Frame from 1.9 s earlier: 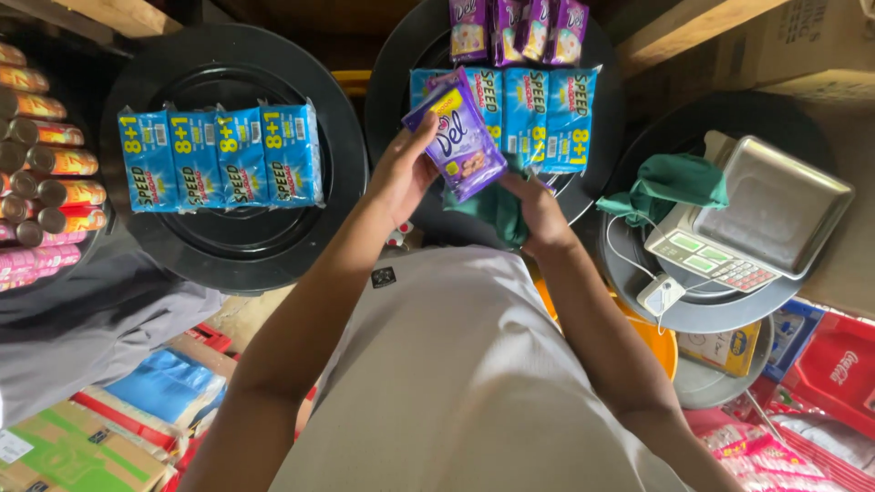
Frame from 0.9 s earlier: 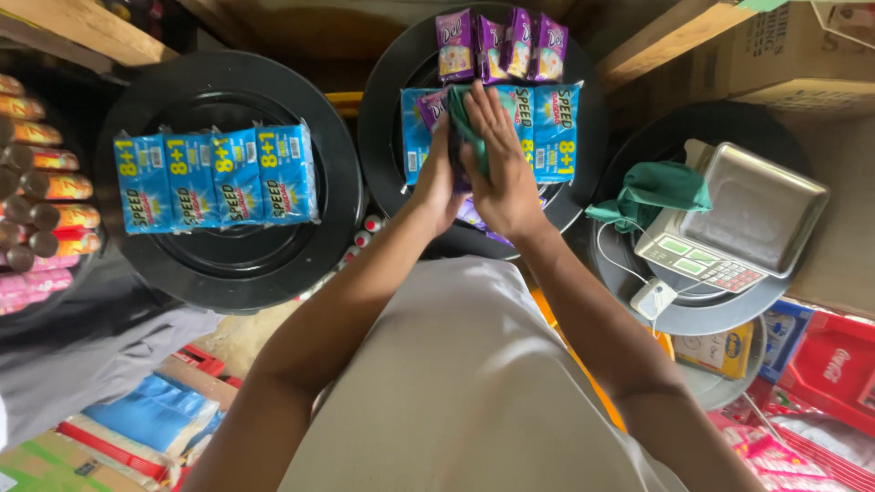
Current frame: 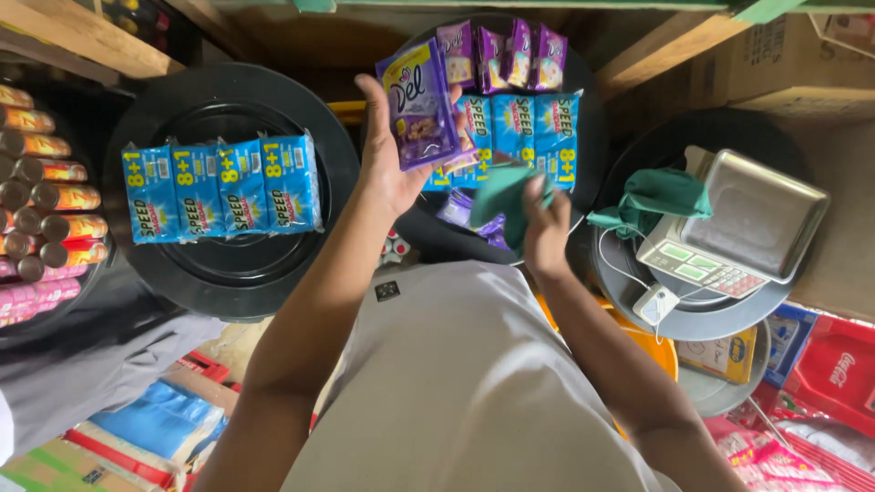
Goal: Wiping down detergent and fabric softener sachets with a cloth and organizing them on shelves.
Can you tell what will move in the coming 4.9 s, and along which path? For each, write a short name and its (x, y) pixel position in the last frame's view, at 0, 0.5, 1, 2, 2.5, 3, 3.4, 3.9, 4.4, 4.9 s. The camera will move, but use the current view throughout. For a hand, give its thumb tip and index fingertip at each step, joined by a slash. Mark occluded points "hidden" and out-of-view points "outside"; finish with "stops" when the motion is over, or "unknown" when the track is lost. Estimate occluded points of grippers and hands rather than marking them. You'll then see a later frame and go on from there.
green wiping cloth: (503, 198) (464, 138) (505, 179) (500, 139) (508, 172) (536, 126) outside outside outside (554, 110)
bundle of purple Del sachets: (418, 104) (451, 188) (433, 152) (472, 120) (472, 67) (537, 50) outside outside outside outside
left hand: (356, 84)/(444, 86) (444, 131)/(470, 123) (389, 112)/(452, 123) (455, 91)/(501, 81) (454, 35)/(497, 33) (521, 47)/(519, 7) (472, 70)/(456, 8) (463, 107)/(476, 113) (467, 116)/(482, 126) (463, 107)/(466, 107)
right hand: (523, 183)/(499, 180) (455, 177)/(470, 119) (543, 155)/(514, 149) (511, 160)/(495, 124) (530, 163)/(507, 165) (526, 83)/(529, 66) outside outside outside (579, 60)/(575, 62)

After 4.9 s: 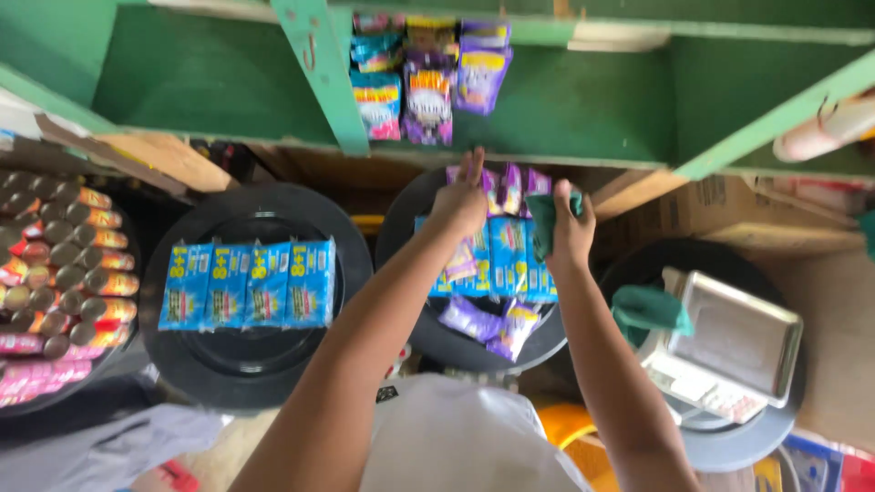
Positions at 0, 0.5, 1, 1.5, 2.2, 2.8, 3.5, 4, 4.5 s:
green wiping cloth: (545, 221) (518, 398) (519, 383) (510, 331) (516, 338) (495, 310) (280, 336) (116, 397) (63, 474)
bundle of purple Del sachets: (514, 329) (514, 329) (514, 329) (508, 279) (527, 277) (476, 267) (242, 309) (54, 370) (8, 437)
bundle of purple Del sachets: (470, 320) (470, 320) (470, 320) (471, 297) (495, 225) (492, 248) stops
left hand: (470, 215)/(472, 215) (421, 325)/(436, 305) (434, 333)/(445, 309) (450, 298)/(459, 293) (478, 245)/(495, 230) (448, 242)/(482, 255) (260, 274)/(311, 263) (104, 346)/(171, 302) (85, 421)/(97, 365)
right hand: (564, 185)/(561, 187) (515, 370)/(514, 367) (518, 352)/(517, 353) (496, 305)/(509, 309) (509, 307)/(512, 306) (491, 288)/(489, 270) (264, 391)/(232, 346) (107, 453)/(68, 403) outside

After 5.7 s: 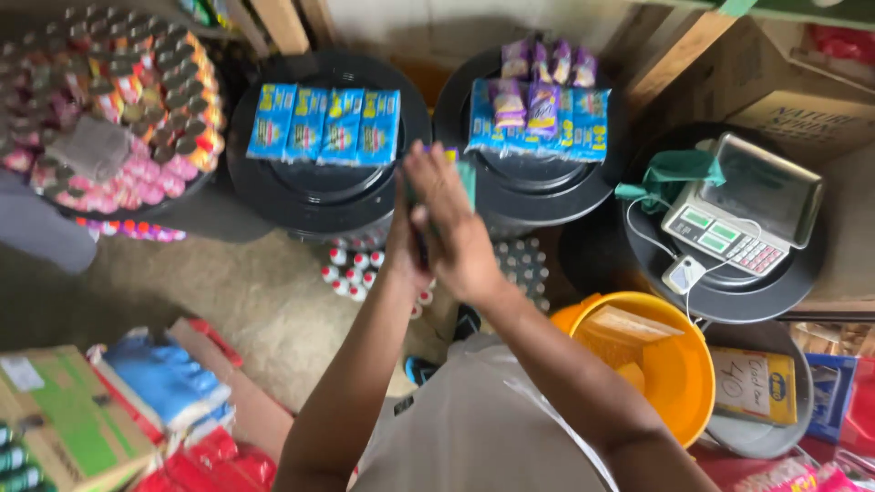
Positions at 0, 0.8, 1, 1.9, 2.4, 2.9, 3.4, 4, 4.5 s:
green wiping cloth: (462, 184) (526, 143) (561, 108) (382, 158) (532, 133) (586, 158) (534, 172) (443, 171) (452, 128)
bundle of purple Del sachets: (435, 156) (448, 107) (483, 118) (408, 124) (475, 174) (515, 192) (465, 156) (401, 106) (403, 67)
left hand: (394, 183)/(434, 169) (434, 79)/(463, 79) (463, 98)/(489, 97) (379, 102)/(424, 110) (475, 124)/(510, 135) (509, 139)/(545, 139) (444, 113)/(488, 115) (371, 66)/(409, 69) (394, 29)/(432, 28)
right hand: (427, 204)/(417, 151) (538, 143)/(542, 100) (572, 90)/(581, 55) (374, 192)/(361, 171) (497, 144)/(500, 105) (543, 168)/(553, 116) (541, 144)/(545, 113) (462, 139)/(458, 127) (448, 84)/(448, 81)

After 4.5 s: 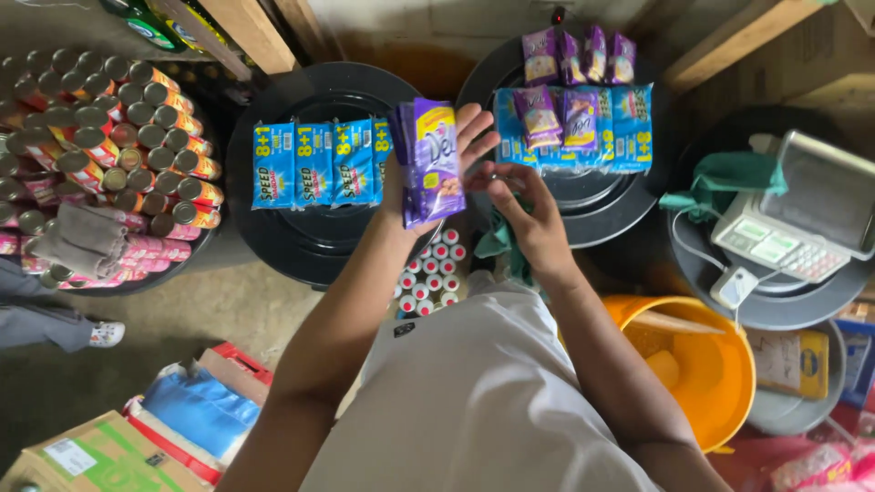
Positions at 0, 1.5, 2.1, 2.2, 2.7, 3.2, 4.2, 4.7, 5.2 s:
green wiping cloth: (503, 239) outside (582, 215) (581, 212) (585, 136) (569, 146) (576, 142) (589, 124) (583, 127)
bundle of purple Del sachets: (431, 160) outside outside outside outside outside outside outside outside
left hand: (416, 121)/(465, 112) (487, 145)/(490, 151) (546, 22)/(530, 21) (552, 5)/(552, 5) outside outside outside outside outside
right hand: (494, 188)/(490, 173) outside (592, 199)/(578, 195) (589, 192)/(574, 188) (595, 111)/(585, 106) (574, 122)/(568, 120) (591, 118)/(586, 114) (605, 103)/(599, 97) (599, 107)/(595, 104)

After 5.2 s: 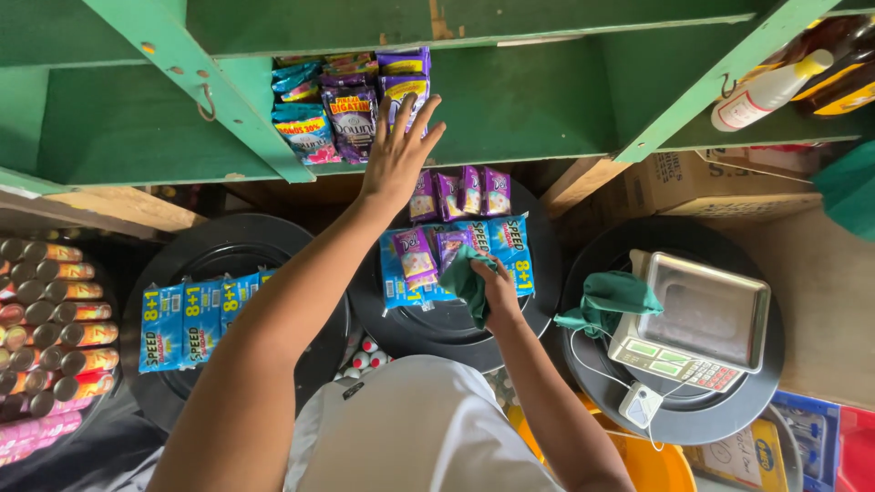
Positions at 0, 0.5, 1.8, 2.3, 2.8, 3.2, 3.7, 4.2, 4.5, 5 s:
green wiping cloth: (465, 280) (464, 286) (407, 371) (287, 455) (304, 447) (324, 455) (305, 452) (284, 406) outside outside
bundle of purple Del sachets: (453, 247) (450, 249) (316, 345) (308, 362) (337, 320) (351, 326) (310, 346) (289, 424) (281, 338) (240, 378)
left hand: (406, 150)/(436, 121) (407, 287)/(426, 260) (288, 325)/(339, 316) (264, 373)/(339, 370) (292, 350)/(353, 328) (305, 357)/(354, 309) (253, 368)/(331, 347) (251, 416)/(304, 377) (249, 363)/(293, 355) (201, 403)/(266, 374)
right hand: (476, 261)/(476, 254) (451, 263)/(473, 255) (427, 337)/(415, 322) outside/(250, 474) (297, 491)/(265, 455) (318, 490)/(295, 457) (336, 482)/(271, 468) (298, 431)/(295, 390) outside outside

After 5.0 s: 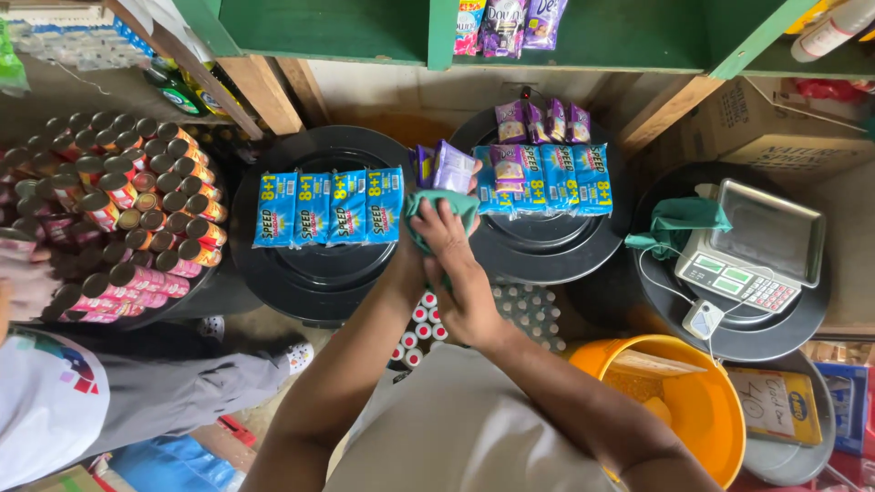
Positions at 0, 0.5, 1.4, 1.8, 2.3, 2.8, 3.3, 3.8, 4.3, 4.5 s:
green wiping cloth: (443, 213) (445, 233) (475, 213) (459, 214) (499, 228) (492, 242) (479, 228) (511, 248) (547, 162) (480, 187)
bundle of purple Del sachets: (446, 169) (416, 170) (428, 168) (432, 178) (433, 180) (443, 177) (452, 175) (459, 178) (486, 218) (484, 232)
left hand: (416, 183)/(465, 170) (395, 157)/(438, 139) (386, 147)/(425, 141) (393, 156)/(440, 156) (376, 159)/(427, 148) (387, 164)/(428, 154) (395, 167)/(442, 156) (458, 187)/(412, 128) (479, 221)/(481, 191) (485, 223)/(482, 193)
right hand: (430, 258)/(417, 223) (449, 240)/(443, 206) (488, 228)/(485, 211) (469, 233)/(466, 209) (513, 233)/(516, 210) (498, 241)/(498, 224) (484, 235)/(487, 214) (524, 237)/(517, 225) (561, 166)/(563, 144) (501, 197)/(485, 172)

